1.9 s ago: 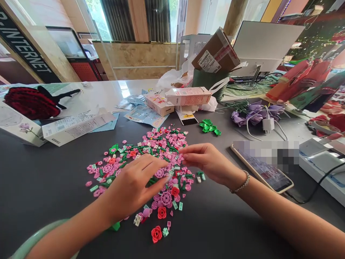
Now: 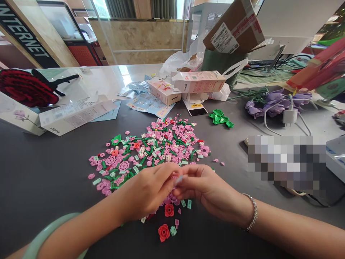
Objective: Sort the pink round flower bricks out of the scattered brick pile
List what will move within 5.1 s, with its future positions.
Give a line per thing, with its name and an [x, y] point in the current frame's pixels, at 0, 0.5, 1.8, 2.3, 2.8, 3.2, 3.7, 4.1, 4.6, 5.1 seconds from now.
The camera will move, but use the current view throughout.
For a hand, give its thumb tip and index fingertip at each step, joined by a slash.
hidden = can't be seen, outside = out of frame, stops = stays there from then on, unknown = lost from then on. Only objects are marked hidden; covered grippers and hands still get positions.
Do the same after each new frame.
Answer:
small pink round flower brick: [175, 176] hidden [177, 167] hidden hidden hidden hidden hidden hidden hidden
small pink round flower brick: hidden hidden hidden hidden hidden hidden [173, 161] [173, 176] [176, 181] [174, 190]
left hand: [175, 179]/[180, 181] [174, 183]/[182, 181] [173, 169]/[183, 163] [168, 162]/[173, 157] [167, 160]/[169, 151] [165, 161]/[170, 152] [178, 175]/[164, 167] [171, 181]/[161, 192] [173, 200]/[164, 212] [173, 200]/[165, 215]
right hand: [174, 184]/[173, 181] [175, 181]/[176, 181] [175, 173]/[181, 170] [193, 164]/[193, 165] [177, 159]/[177, 164] [181, 161]/[178, 164] [173, 165]/[175, 164] [172, 190]/[175, 189] [183, 199]/[184, 208] [180, 199]/[183, 207]

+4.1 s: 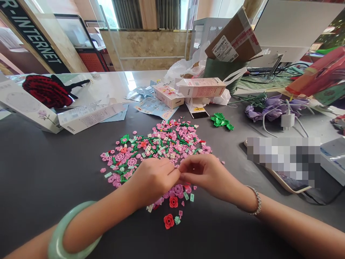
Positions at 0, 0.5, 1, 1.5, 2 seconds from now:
small pink round flower brick: [178, 169] [181, 174] [179, 181] [179, 184] hidden
left hand: [177, 172]/[167, 183] [179, 189]/[170, 200] [179, 189]/[171, 203] [181, 197]/[171, 207] [166, 180]/[156, 189]
right hand: [177, 180]/[180, 180] [187, 189]/[188, 196] [184, 189]/[187, 195] [183, 188]/[187, 193] [201, 157]/[204, 164]

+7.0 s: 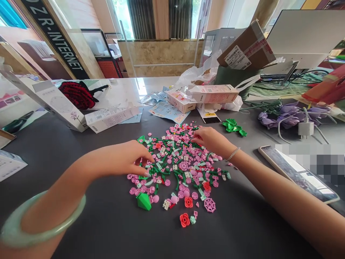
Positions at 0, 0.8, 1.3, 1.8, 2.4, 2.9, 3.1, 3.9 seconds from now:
small pink round flower brick: hidden hidden hidden hidden [191, 184] [191, 176] [192, 177] [198, 148]
left hand: [151, 171]/[155, 168] [206, 211]/[181, 207] [209, 213]/[186, 216] [197, 227]/[182, 234] [201, 192]/[186, 206] [201, 183]/[189, 198] [192, 168]/[187, 192] [198, 150]/[196, 161]
right hand: [192, 139]/[197, 142] [187, 193]/[198, 206] [187, 195]/[196, 209] [187, 208]/[196, 222] [196, 188]/[189, 188] [199, 184]/[190, 180] [199, 180]/[190, 178] [203, 160]/[197, 153]

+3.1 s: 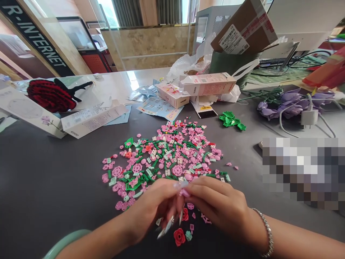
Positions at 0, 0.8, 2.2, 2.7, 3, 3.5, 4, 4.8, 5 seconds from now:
small pink round flower brick: [184, 193] [191, 154] [203, 140] [205, 144] [201, 149] [199, 157] hidden hidden hidden
left hand: [184, 181]/[178, 212] [192, 156]/[190, 170] [207, 140]/[203, 140] [188, 147]/[183, 154] [187, 145]/[180, 160] [196, 156]/[190, 174] [196, 160]/[193, 181] [199, 158]/[198, 178] [198, 157]/[196, 177]
right hand: [192, 198]/[182, 193] [197, 168]/[190, 159] [207, 147]/[207, 157] [204, 146]/[206, 157] [201, 149]/[204, 160] [196, 163]/[200, 176] [202, 176]/[197, 183] [211, 172]/[198, 178] [208, 169]/[199, 179]

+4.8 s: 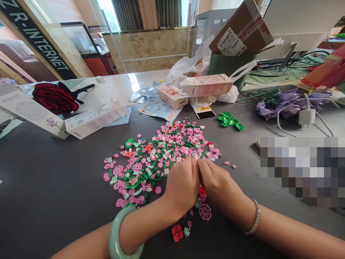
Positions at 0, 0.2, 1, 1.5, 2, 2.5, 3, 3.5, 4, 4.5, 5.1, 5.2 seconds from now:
left hand: [196, 157]/[195, 176] [195, 155]/[194, 175] [194, 154]/[187, 173] [195, 156]/[192, 176] [196, 159]/[193, 180] [194, 156]/[192, 177] [193, 157]/[191, 177] [191, 158]/[188, 178] [192, 157]/[187, 177] [192, 157]/[188, 178] [188, 153]/[181, 171] [188, 154]/[181, 171]
right hand: [207, 170]/[195, 176] [204, 167]/[196, 177] [202, 163]/[197, 171] [198, 166]/[196, 177] [198, 171]/[196, 180] [195, 168]/[194, 170] [192, 171]/[195, 174] [191, 169]/[197, 174] [193, 168]/[196, 173] [194, 167]/[198, 175] [195, 161]/[201, 167] [195, 161]/[201, 167]

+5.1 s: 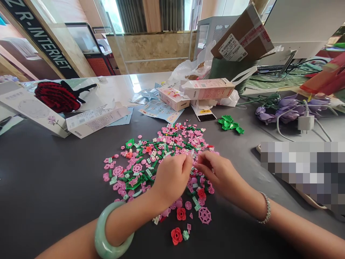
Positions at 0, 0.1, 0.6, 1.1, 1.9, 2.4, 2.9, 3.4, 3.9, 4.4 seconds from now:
left hand: [190, 155]/[182, 173] [190, 156]/[182, 173] [189, 159]/[184, 177] [189, 162]/[184, 175] [190, 167]/[184, 174] stops
right hand: [196, 163]/[202, 170] [196, 164]/[202, 169] [196, 168]/[202, 173] [196, 169]/[201, 174] [198, 155]/[201, 155] [193, 166]/[191, 146] [203, 153]/[199, 154] [203, 155]/[203, 158] [207, 151]/[201, 151] [207, 148]/[205, 148]

